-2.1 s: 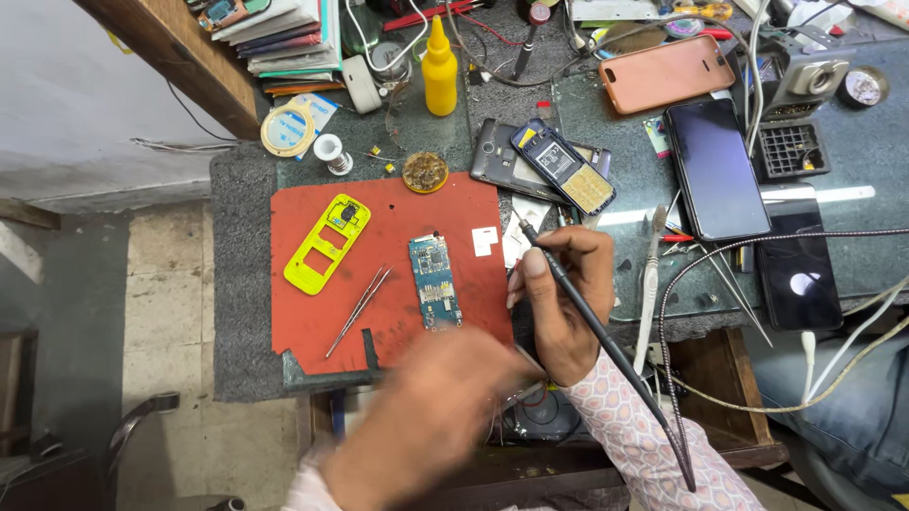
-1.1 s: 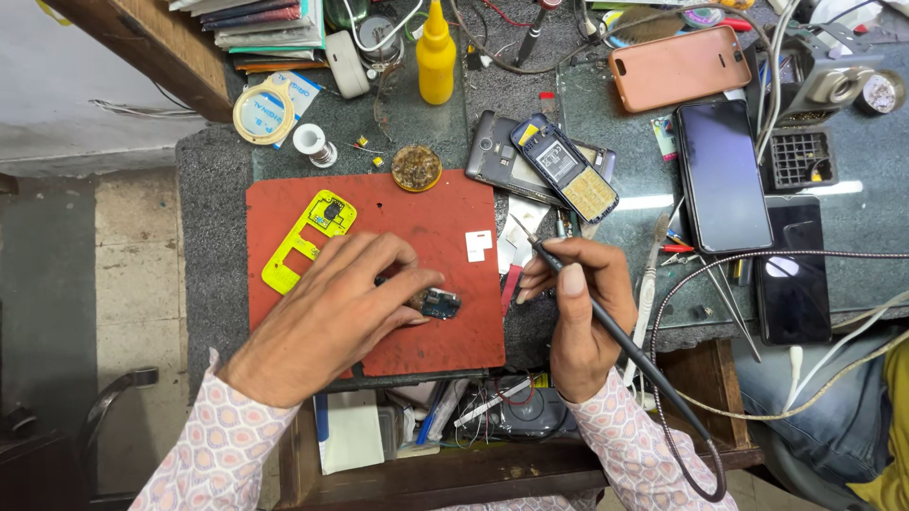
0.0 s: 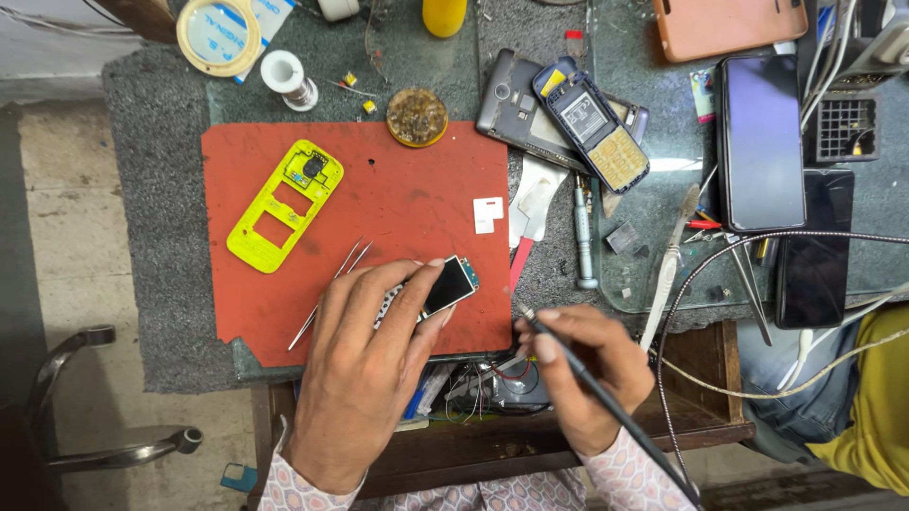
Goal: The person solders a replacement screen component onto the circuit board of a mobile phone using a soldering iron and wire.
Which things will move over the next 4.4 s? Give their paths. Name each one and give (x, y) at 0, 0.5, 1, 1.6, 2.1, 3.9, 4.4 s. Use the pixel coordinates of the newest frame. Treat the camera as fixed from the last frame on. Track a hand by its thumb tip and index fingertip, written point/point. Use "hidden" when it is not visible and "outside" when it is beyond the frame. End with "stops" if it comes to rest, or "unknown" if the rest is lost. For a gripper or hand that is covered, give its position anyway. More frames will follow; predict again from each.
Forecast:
black soldering iron: (594, 386) (539, 394) (547, 388) (545, 392) stops
right hand: (542, 334)/(551, 316) (493, 346)/(503, 329) (500, 340)/(509, 321) (493, 345)/(504, 323) (491, 345)/(498, 325) stops

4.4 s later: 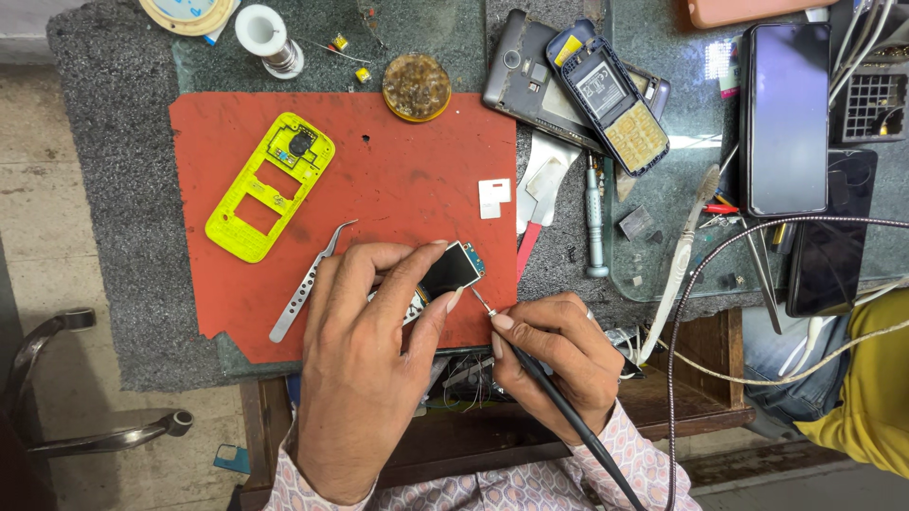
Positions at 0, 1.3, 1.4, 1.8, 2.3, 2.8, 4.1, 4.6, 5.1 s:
black soldering iron: (548, 389) (578, 382) (577, 381) (578, 378) (589, 369) (577, 366) stops
left hand: (451, 301)/(437, 245) (452, 303)/(440, 244) (452, 304)/(439, 243) (455, 305)/(440, 241) (452, 308)/(437, 244) (452, 307)/(439, 243) (452, 308)/(439, 246) (454, 308)/(440, 244) (438, 291)/(413, 232)
right hand: (495, 335)/(502, 318) (537, 328)/(556, 311) (537, 328)/(555, 310) (539, 323)/(554, 305) (532, 320)/(550, 297) (519, 317)/(533, 295) (520, 314)/(534, 296) (518, 313)/(533, 295) (526, 310)/(536, 287)

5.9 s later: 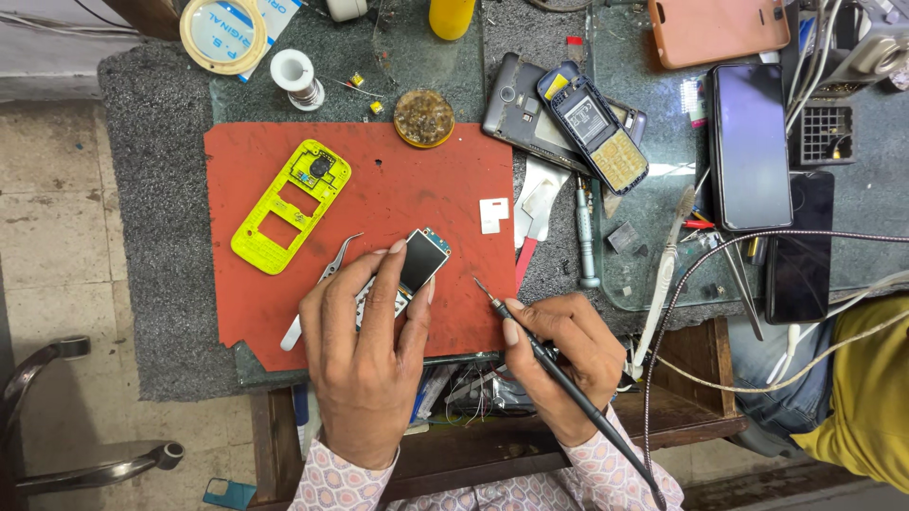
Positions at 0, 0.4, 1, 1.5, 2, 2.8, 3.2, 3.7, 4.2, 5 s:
black soldering iron: (560, 376) (573, 372) (546, 406) (541, 411) (539, 412) (608, 401) (607, 392) (622, 367) (595, 334) (593, 331)
curved metal tweezers: (318, 288) (318, 288) (318, 288) (318, 288) (318, 288) (318, 288) (318, 288) (318, 288) (312, 278) (379, 117)
left hand: (425, 293)/(399, 248) (426, 291)/(398, 247) (424, 296)/(397, 250) (425, 293)/(394, 248) (423, 289)/(394, 245) (424, 285)/(395, 243) (425, 288)/(395, 243) (414, 302)/(384, 261) (332, 272)/(313, 259) (404, 112)/(404, 88)
right hand: (511, 323)/(516, 308) (531, 312)/(533, 329) (503, 348)/(513, 328) (502, 355)/(503, 335) (506, 365)/(502, 342) (572, 363)/(566, 349) (571, 363)/(568, 343) (575, 319)/(577, 297) (555, 275)/(563, 252) (549, 276)/(561, 253)

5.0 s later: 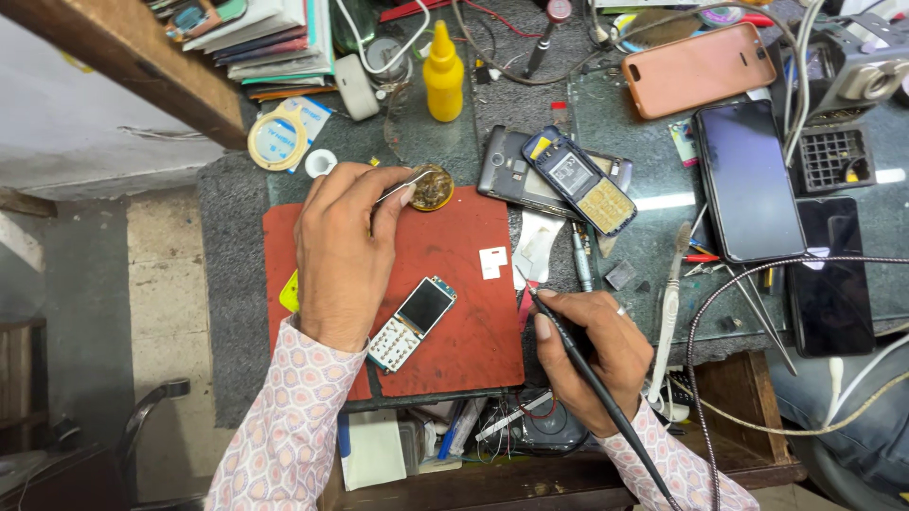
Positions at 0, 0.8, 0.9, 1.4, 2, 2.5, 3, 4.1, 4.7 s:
black soldering iron: (585, 370) (584, 370) (585, 371) (584, 376) (569, 381) (564, 376) (557, 376) stops
curved metal tweezers: (384, 197) (390, 195) (390, 195) (395, 233) (407, 308) stops
left hand: (404, 191)/(402, 173) (408, 189)/(408, 175) (407, 190)/(406, 177) (399, 238)/(398, 223) (401, 325)/(414, 289) (400, 323)/(421, 289) (405, 323)/(421, 292) (398, 329)/(418, 291) (398, 327)/(418, 293)
right hand: (542, 319)/(550, 297) (539, 320)/(547, 298) (538, 322)/(547, 298) (538, 324)/(549, 302) (506, 345)/(512, 323) (501, 338)/(504, 316) (495, 343)/(496, 316) stops

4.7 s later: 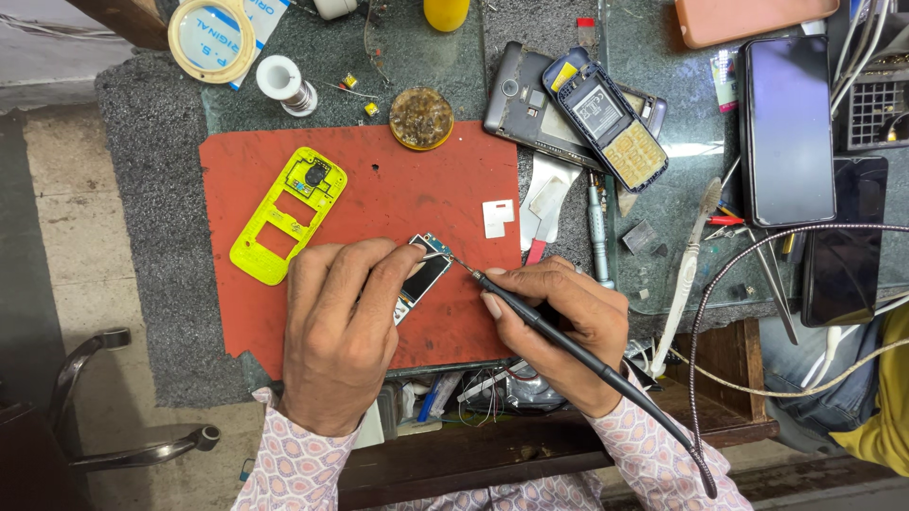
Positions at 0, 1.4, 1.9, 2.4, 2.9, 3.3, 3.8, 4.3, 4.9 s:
black soldering iron: (562, 342) (561, 343) (561, 342) (565, 337) (568, 341) (573, 351) (574, 356) (574, 355) (555, 360)
curved metal tweezers: (401, 270) (399, 262) (401, 261) (394, 257) (356, 212) (356, 211) (351, 210) stops
left hand: (383, 285)/(410, 246) (389, 272)/(406, 241) (392, 270)/(405, 241) (385, 271)/(402, 232) (353, 242)/(343, 199) (358, 238)/(334, 192) (359, 249)/(329, 203) (429, 311)/(407, 254) (422, 305)/(422, 243)
right hand: (494, 302)/(498, 273) (488, 299)/(495, 271) (488, 300)/(495, 269) (504, 296)/(509, 266) (506, 298)/(513, 269) (505, 299)/(512, 274) (508, 307)/(514, 280) (516, 315)/(516, 288) (501, 318)/(506, 299)

